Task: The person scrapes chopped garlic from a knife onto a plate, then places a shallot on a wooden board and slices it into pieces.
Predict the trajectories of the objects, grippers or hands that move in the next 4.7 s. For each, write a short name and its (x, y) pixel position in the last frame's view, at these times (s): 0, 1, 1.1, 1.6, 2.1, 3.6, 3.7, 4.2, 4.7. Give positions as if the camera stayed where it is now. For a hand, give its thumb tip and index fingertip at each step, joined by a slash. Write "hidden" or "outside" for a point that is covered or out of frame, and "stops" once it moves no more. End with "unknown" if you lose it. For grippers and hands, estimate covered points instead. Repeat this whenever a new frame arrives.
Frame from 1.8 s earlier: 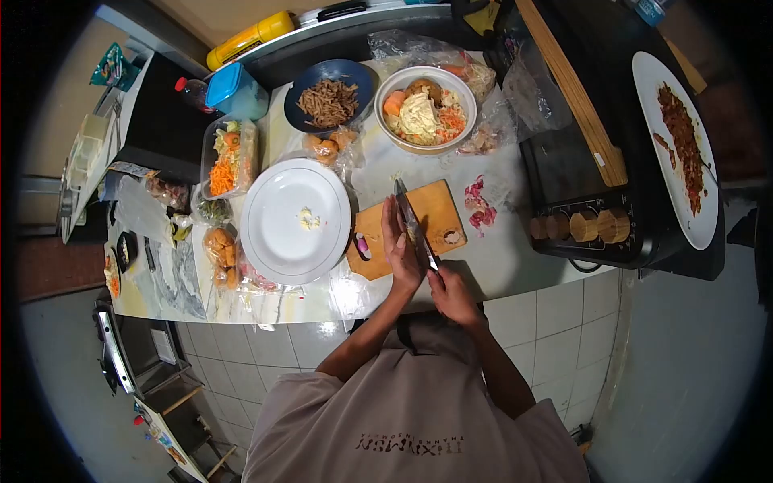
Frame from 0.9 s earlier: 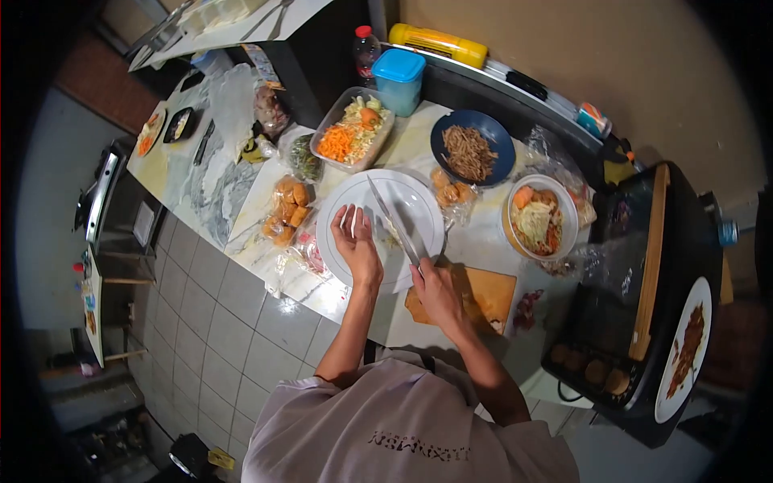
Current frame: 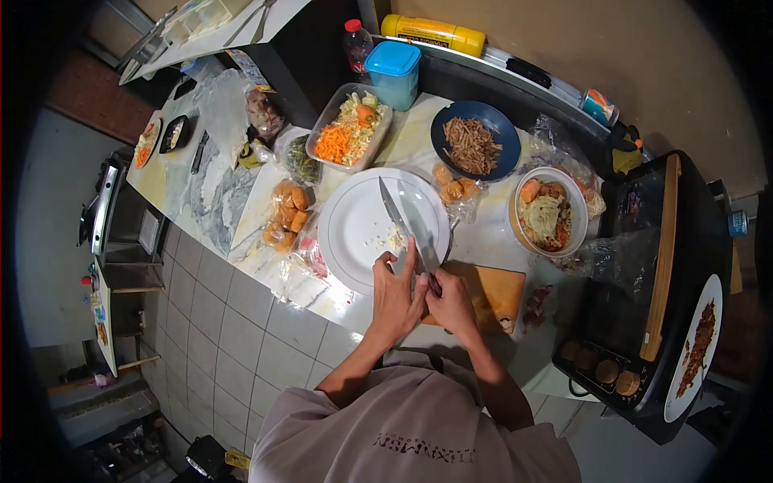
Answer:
kitchen knife: (403, 229) (411, 243) (408, 243) (404, 251) (404, 253) (457, 284) (465, 291) (487, 306) (482, 301)
left hand: (427, 274)/(410, 238) (411, 259)/(401, 225) (405, 258)/(391, 225) (378, 251)/(374, 246) (396, 266)/(393, 246) (461, 312)/(466, 290) (467, 320)/(472, 299) (495, 326)/(500, 308) (497, 320)/(501, 302)
right hand: (422, 276)/(432, 280) (427, 279)/(437, 289) (426, 280)/(437, 289) (431, 290)/(440, 279) (430, 289)/(441, 276) (470, 325)/(483, 315) (477, 333)/(490, 322) (489, 343)/(502, 335) (485, 339)/(497, 333)

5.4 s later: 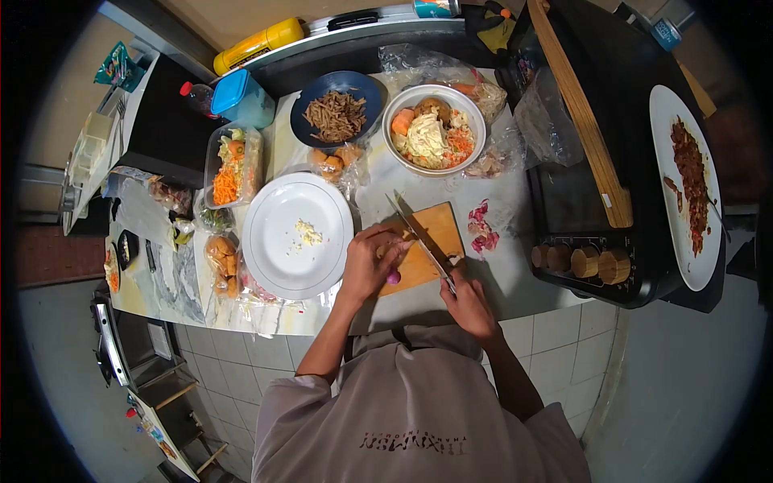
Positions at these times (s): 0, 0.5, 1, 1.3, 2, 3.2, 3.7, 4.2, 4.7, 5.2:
left hand: (402, 242)/(400, 235) (429, 202)/(429, 195) (431, 206)/(430, 199) (433, 211)/(433, 198) (434, 207)/(434, 194) (433, 210)/(436, 196) (435, 209)/(436, 196) stops
right hand: (440, 283)/(447, 277) (439, 281)/(451, 273) (441, 279)/(456, 273) (445, 277)/(453, 277) (450, 268)/(457, 276) (441, 276)/(448, 284) (442, 273)/(452, 281) (444, 269)/(456, 276) (441, 273)/(455, 281) (447, 270)/(455, 280)

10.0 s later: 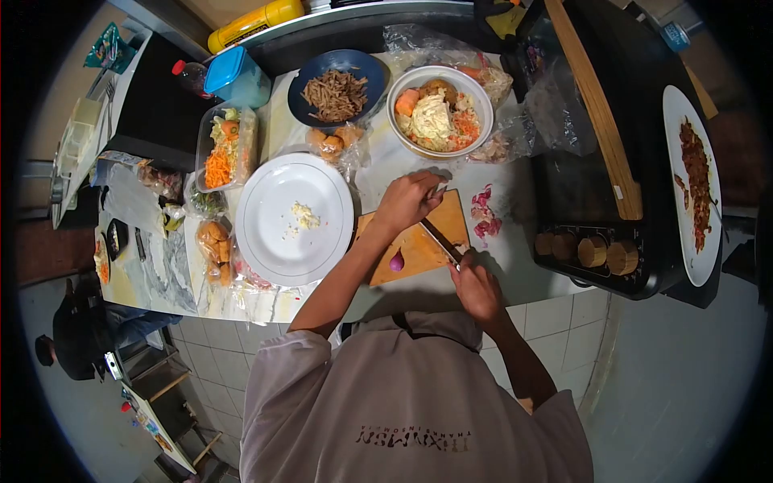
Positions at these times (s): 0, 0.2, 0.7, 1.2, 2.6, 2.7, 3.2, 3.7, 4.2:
left hand: (437, 191)/(443, 179) (434, 192)/(439, 181) (435, 190)/(441, 174) (437, 190)/(443, 174) (434, 197)/(442, 181) (434, 195)/(442, 179) (427, 194)/(433, 175) (420, 196)/(419, 187) (414, 237)/(408, 224)
right hand: (451, 262)/(466, 260) (447, 267)/(463, 265) (452, 264)/(468, 257) (447, 260)/(459, 262) (447, 269)/(453, 271) (449, 261)/(453, 261) (442, 264)/(458, 263) (448, 259)/(463, 261) (461, 264)/(470, 266)

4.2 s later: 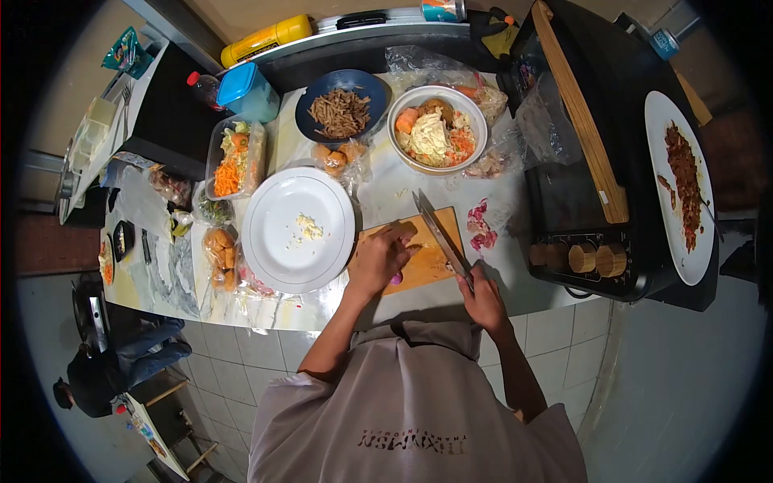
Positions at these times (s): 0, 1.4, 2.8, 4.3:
kitchen knife: (444, 242) (440, 247) (365, 239) (314, 235)
chopped garlic: (424, 251) hidden (352, 231) (305, 228)
left hand: (412, 248)/(407, 235) (420, 257)/(403, 232) (345, 223)/(336, 216) (309, 226)/(280, 227)
right hand: (458, 275)/(467, 277) (463, 279)/(469, 278) (394, 253)/(406, 256) (343, 254)/(360, 258)

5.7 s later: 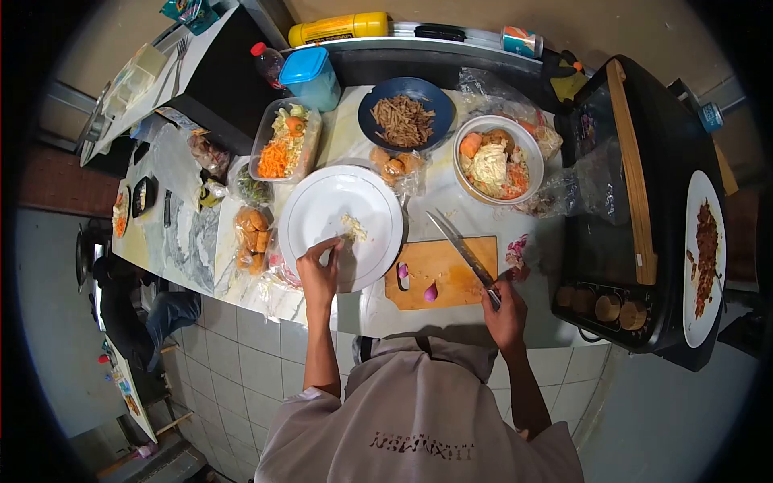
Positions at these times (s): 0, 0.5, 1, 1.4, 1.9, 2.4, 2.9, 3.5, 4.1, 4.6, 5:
kitchen knife: (466, 255) (472, 246) (476, 240) (478, 243) (479, 243) (479, 244) (476, 246) (481, 250) (469, 254) (473, 258) (466, 256)
peeled purple shallot: (402, 270) (402, 270) (402, 270) (402, 270) (402, 270) (415, 270) (429, 269) (458, 263) stops
left hand: (337, 242)/(334, 237) (342, 251)/(339, 245) (342, 254)/(330, 246) (344, 254)/(337, 246) (383, 269)/(381, 250) (406, 275)/(404, 266) (429, 273)/(430, 264) (460, 263)/(459, 256) (461, 261)/(457, 253) (458, 266)/(464, 258) (453, 268)/(461, 261)
right hand: (483, 288)/(495, 286) (484, 278)/(498, 273) (491, 277)/(500, 270) (491, 284)/(499, 277) (476, 290)/(484, 282) (487, 281)/(493, 275) (485, 292)/(499, 281) (484, 294)/(491, 294) (473, 294)/(480, 295) (478, 303)/(485, 301) (471, 298)/(480, 294)

